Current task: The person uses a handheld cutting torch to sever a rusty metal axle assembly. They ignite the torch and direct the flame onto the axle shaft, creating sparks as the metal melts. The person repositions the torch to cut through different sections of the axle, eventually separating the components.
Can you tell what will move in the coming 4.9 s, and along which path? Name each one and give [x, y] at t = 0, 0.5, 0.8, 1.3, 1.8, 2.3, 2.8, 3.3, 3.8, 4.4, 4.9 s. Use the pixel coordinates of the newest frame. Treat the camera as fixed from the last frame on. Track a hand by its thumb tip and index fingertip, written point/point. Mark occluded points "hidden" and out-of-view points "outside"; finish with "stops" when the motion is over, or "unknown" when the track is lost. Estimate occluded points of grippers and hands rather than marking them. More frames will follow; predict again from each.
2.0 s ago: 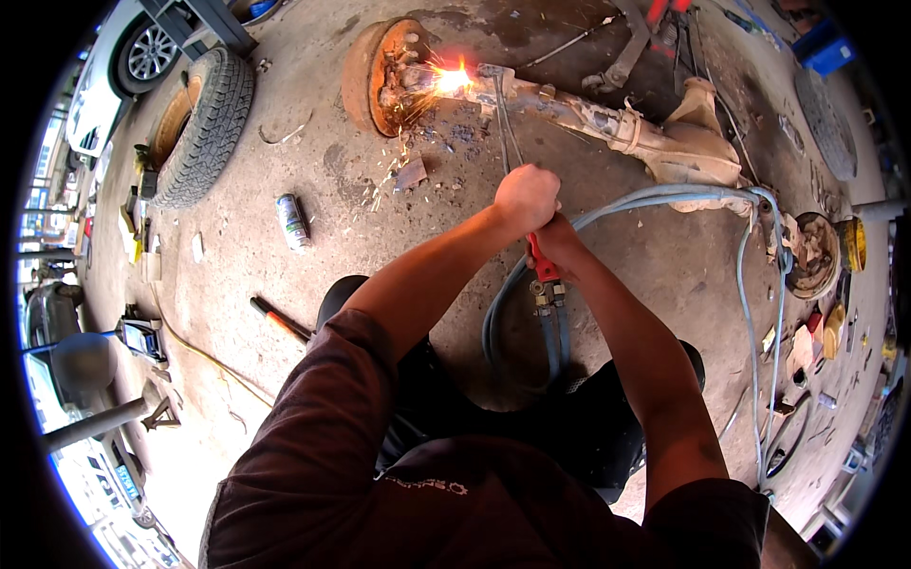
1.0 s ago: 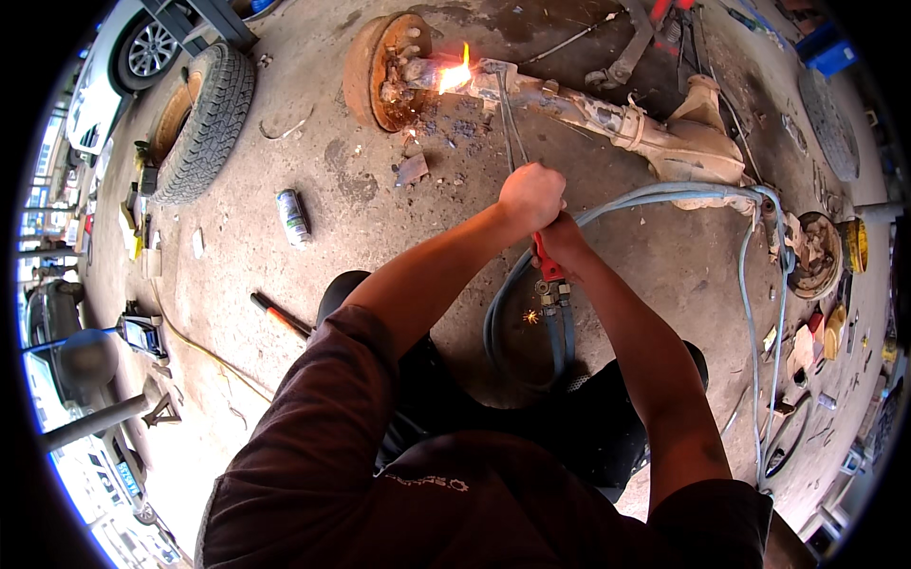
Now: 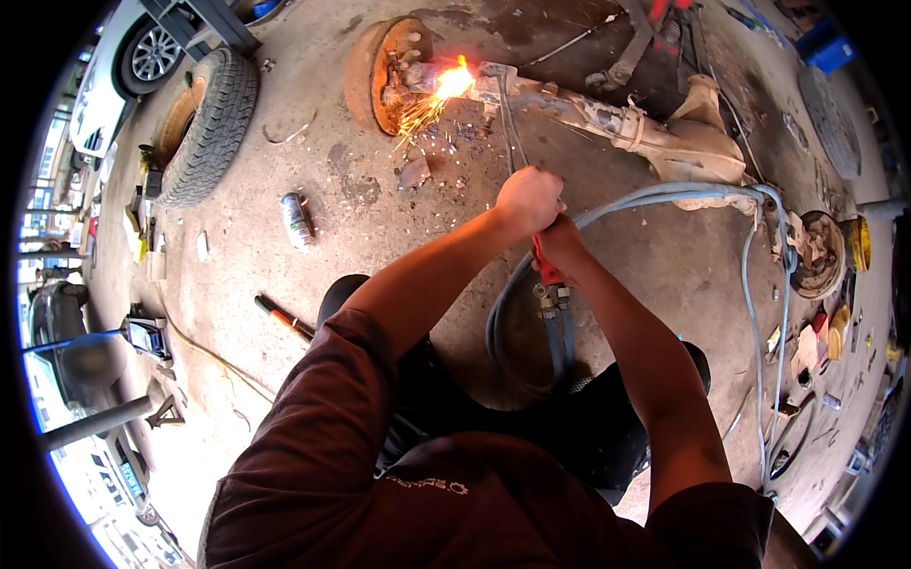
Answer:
cutting torch with red handle and blue hoses: [547, 263] [546, 259] [546, 262] [544, 260] [546, 256] [553, 260] [558, 260] [557, 262] [555, 262] [611, 291] [605, 254]
left hand: [562, 211]/[548, 201] [561, 207]/[545, 198] [562, 210]/[546, 202] [559, 207]/[543, 199] [561, 206]/[545, 197] [567, 206]/[551, 196] [569, 205]/[554, 196] [569, 204]/[554, 195] [566, 204]/[551, 194] [371, 267]/[378, 269] [594, 196]/[579, 169]
right hand: [533, 224]/[532, 234] [532, 221]/[531, 232] [534, 225]/[531, 234] [533, 223]/[527, 229] [532, 216]/[530, 225] [536, 218]/[536, 228] [542, 220]/[541, 228] [543, 221]/[540, 230] [535, 217]/[533, 217] [609, 213]/[600, 237] [579, 206]/[579, 223]

